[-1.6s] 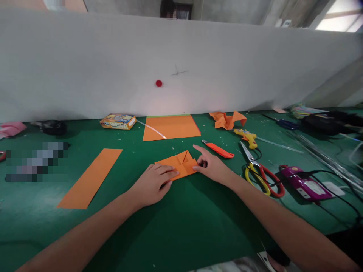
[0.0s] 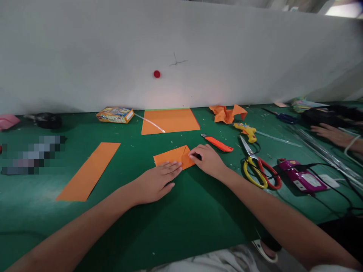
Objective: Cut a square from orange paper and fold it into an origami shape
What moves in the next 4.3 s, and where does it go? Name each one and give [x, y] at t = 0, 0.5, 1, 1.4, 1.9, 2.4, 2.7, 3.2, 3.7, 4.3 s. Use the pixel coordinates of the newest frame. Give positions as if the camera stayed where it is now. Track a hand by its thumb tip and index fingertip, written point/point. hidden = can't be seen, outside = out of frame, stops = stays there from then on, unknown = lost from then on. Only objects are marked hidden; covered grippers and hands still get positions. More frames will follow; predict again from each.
left hand: [173, 184]/[185, 171] [176, 194]/[185, 172] stops
right hand: [192, 155]/[190, 158] [193, 156]/[191, 158] [194, 155]/[190, 157] [194, 155]/[189, 157] [185, 168]/[186, 171] [196, 161]/[195, 162] [198, 158]/[194, 164] [203, 154]/[201, 160] [196, 162]/[188, 154] [199, 157]/[189, 151]

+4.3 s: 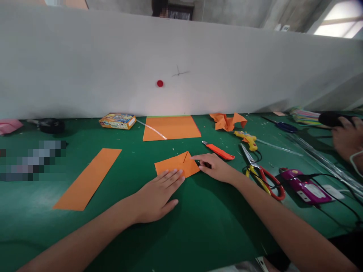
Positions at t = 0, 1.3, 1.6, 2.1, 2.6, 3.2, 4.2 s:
folded orange origami paper: [176, 165] [174, 170] [178, 171] [179, 177] [179, 183] [181, 185] [183, 182]
right hand: [201, 165]/[191, 158] [185, 185]/[185, 160] [189, 173]/[188, 168] [191, 174]/[187, 163] [192, 173]/[188, 173] [202, 175]/[192, 179] [196, 188]/[186, 186]

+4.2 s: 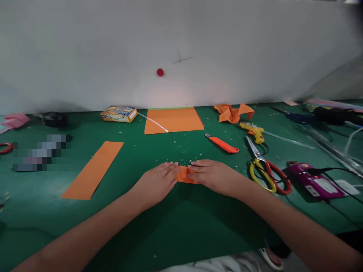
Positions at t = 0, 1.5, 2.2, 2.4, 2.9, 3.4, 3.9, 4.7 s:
left hand: [175, 180]/[180, 171] [170, 190]/[181, 173] [169, 190]/[180, 173] [169, 190]/[180, 173] [170, 192]/[179, 175] [164, 182]/[170, 168] [159, 176]/[166, 160] [158, 171]/[166, 167]
right hand: [197, 181]/[186, 179] [203, 170]/[201, 173] [203, 173]/[197, 172] [202, 186]/[190, 176] [181, 187]/[178, 167] [209, 181]/[197, 167] [199, 180]/[181, 166] [200, 166]/[189, 155]

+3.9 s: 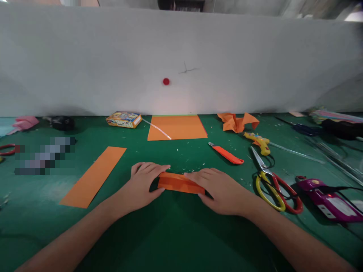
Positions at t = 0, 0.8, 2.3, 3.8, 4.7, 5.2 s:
folded orange origami paper: [180, 183] [185, 183] [185, 185] [190, 197] [191, 189] [190, 188]
left hand: [161, 186]/[169, 169] [159, 180]/[168, 176] [165, 188]/[174, 187] [178, 199]/[183, 202] [164, 210]/[171, 216] [178, 234]/[185, 214]
right hand: [202, 192]/[184, 176] [203, 176]/[193, 164] [195, 180]/[189, 171] [200, 180]/[200, 182] [215, 160]/[216, 163] [215, 164]/[204, 162]

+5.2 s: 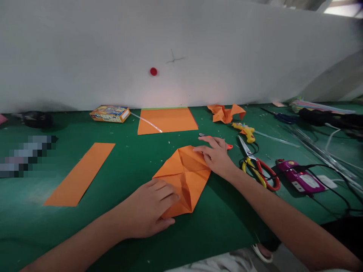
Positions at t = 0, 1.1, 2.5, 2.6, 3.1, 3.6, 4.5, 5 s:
folded orange origami paper: [183, 178] [180, 176] [179, 166] stops
left hand: [173, 220]/[179, 202] [163, 205]/[181, 190] [163, 184]/[172, 183] [163, 182]/[165, 186] [159, 175]/[147, 183] [159, 174]/[149, 182] [174, 206]/[181, 182] [177, 213]/[182, 184]
right hand: [206, 154]/[195, 152] [206, 164]/[194, 165] [196, 181]/[186, 182] [195, 179]/[190, 182] [197, 169]/[196, 166] [204, 173]/[212, 175] [211, 178]/[220, 177] [177, 210]/[169, 177]

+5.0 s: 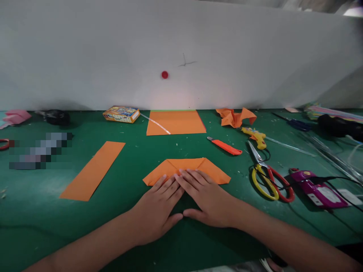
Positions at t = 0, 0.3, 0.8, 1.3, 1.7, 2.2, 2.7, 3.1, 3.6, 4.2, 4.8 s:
folded orange origami paper: [186, 169] [185, 172] [185, 172] [191, 181] [194, 189] [172, 188] [170, 172] [165, 167] [175, 172] stops
left hand: [183, 215]/[188, 186] [169, 215]/[178, 183] [134, 200]/[144, 179] [147, 175]/[155, 162] [165, 181]/[182, 179] [151, 162]/[158, 171] [172, 206]/[192, 201] [154, 193]/[175, 177] [160, 178]/[163, 163] [159, 183]/[165, 177] [167, 199]/[180, 184]
right hand: [183, 211]/[176, 178] [202, 209]/[196, 174] [216, 199]/[212, 170] [222, 196]/[210, 189] [219, 186]/[207, 187] [196, 180]/[183, 176] [187, 193]/[181, 178] [187, 191]/[179, 175] [190, 171]/[188, 173] [194, 170]/[191, 168] [194, 173]/[190, 169]

